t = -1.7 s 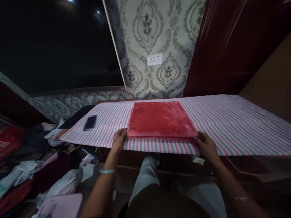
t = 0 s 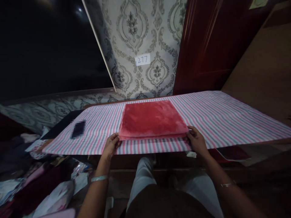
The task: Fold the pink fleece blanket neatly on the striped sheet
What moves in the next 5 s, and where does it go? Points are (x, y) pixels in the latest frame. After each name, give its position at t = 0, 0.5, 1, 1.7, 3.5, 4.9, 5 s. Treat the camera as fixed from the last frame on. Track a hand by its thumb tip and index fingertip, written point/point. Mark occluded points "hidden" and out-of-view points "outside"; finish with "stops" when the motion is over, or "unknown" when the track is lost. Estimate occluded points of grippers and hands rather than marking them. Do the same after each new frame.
pink fleece blanket: (151, 119) (151, 120) (149, 121) (149, 119) (143, 142) (147, 121) (148, 122)
left hand: (122, 137)/(121, 134) (127, 138)/(126, 135) (122, 134)/(121, 136) (122, 130)/(120, 129) unknown
right hand: (184, 132)/(185, 128) (180, 133)/(180, 133) (184, 129)/(184, 132) (183, 128)/(182, 122) (169, 115)/(166, 116) (168, 103)/(168, 104) (173, 111)/(171, 112)

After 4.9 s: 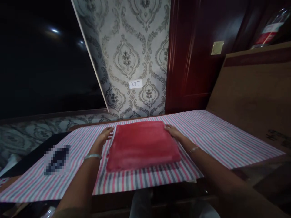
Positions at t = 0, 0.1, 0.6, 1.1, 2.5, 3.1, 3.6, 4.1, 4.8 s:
left hand: (113, 127)/(113, 127) (114, 135)/(113, 138) (111, 163)/(112, 161) (113, 168)/(113, 169) (108, 168)/(109, 174) (113, 162)/(115, 164) (114, 159)/(113, 156) (111, 157)/(110, 157) (129, 146)/(125, 139)
right hand: (162, 124)/(163, 125) (168, 133)/(166, 134) (177, 156)/(175, 157) (178, 157)/(180, 157) (179, 159)/(180, 159) unknown

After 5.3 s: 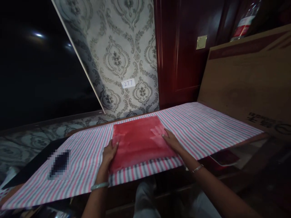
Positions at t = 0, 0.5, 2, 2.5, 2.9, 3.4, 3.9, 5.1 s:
pink fleece blanket: (139, 141) (141, 142) (145, 136) (145, 146) (149, 149) (152, 150) (151, 148) (147, 143)
left hand: (117, 142)/(112, 139) (118, 142)/(116, 140) (111, 125)/(112, 126) (117, 148)/(116, 148) (127, 137)/(123, 135) (126, 139)/(122, 137) (125, 140)/(122, 138) (128, 164)/(122, 150)
right hand: (161, 135)/(161, 128) (165, 129)/(163, 128) (166, 116)/(164, 114) (162, 130)/(162, 133) (165, 135)/(166, 131) (161, 140)/(165, 130) (162, 140)/(167, 130) (173, 155)/(174, 140)

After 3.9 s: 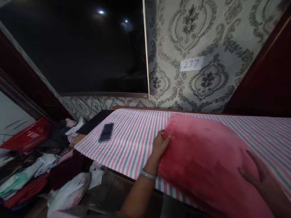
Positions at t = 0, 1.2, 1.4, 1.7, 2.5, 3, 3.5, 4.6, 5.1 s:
pink fleece blanket: (207, 162) (212, 160) (211, 158) (212, 158) (213, 159) (216, 160) (224, 166) (221, 164) (221, 165)
left hand: (170, 135)/(164, 130) (176, 172)/(166, 148) (178, 179)/(169, 149) (168, 167)/(167, 152) (206, 187)/(210, 186) (232, 200)/(244, 198) outside/(250, 216) (196, 187)/(206, 185) (216, 212)/(211, 212)
right hand: (236, 163)/(244, 149) (277, 214)/(277, 181) outside/(265, 185) outside/(269, 199) (275, 205)/(267, 208) outside/(281, 208) outside outside outside

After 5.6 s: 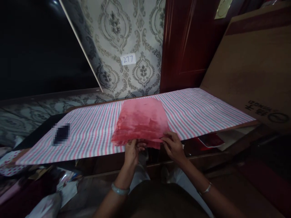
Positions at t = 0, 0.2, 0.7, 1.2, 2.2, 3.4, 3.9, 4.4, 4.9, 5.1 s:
left hand: (139, 137)/(139, 139) (138, 138)/(138, 138) (136, 140)/(135, 140) (134, 145)/(133, 145) (119, 135)/(122, 140) (143, 137)/(143, 137) (169, 135)/(167, 137) (168, 137)/(168, 140) (171, 137)/(170, 140) (167, 134)/(164, 138)
right hand: (165, 140)/(160, 139) (165, 142)/(160, 141) (140, 120)/(136, 116) (139, 100)/(139, 100) (128, 103)/(130, 103) (152, 99)/(153, 101) (155, 100)/(155, 102) (154, 98)/(153, 100) (155, 99)/(154, 100) (161, 100)/(158, 100)

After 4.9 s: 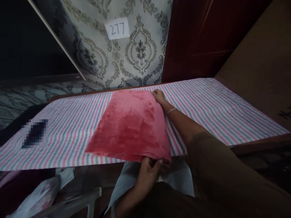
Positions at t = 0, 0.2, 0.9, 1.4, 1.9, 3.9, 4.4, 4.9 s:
pink fleece blanket: (133, 125) (132, 125) (128, 129) (127, 130) (127, 131) (129, 128) (131, 127) (133, 127)
left hand: (166, 158)/(164, 159) (160, 157)/(156, 156) (156, 158)/(151, 154) (156, 160)/(151, 159) (155, 160)/(151, 158) (151, 159)/(157, 156) unknown
right hand: (153, 92)/(152, 93) (159, 97)/(155, 96) (158, 147)/(152, 147) (158, 148)/(151, 148) (158, 153)/(148, 151) (155, 94)/(154, 95) (157, 93)/(155, 91) (133, 130)/(131, 117)

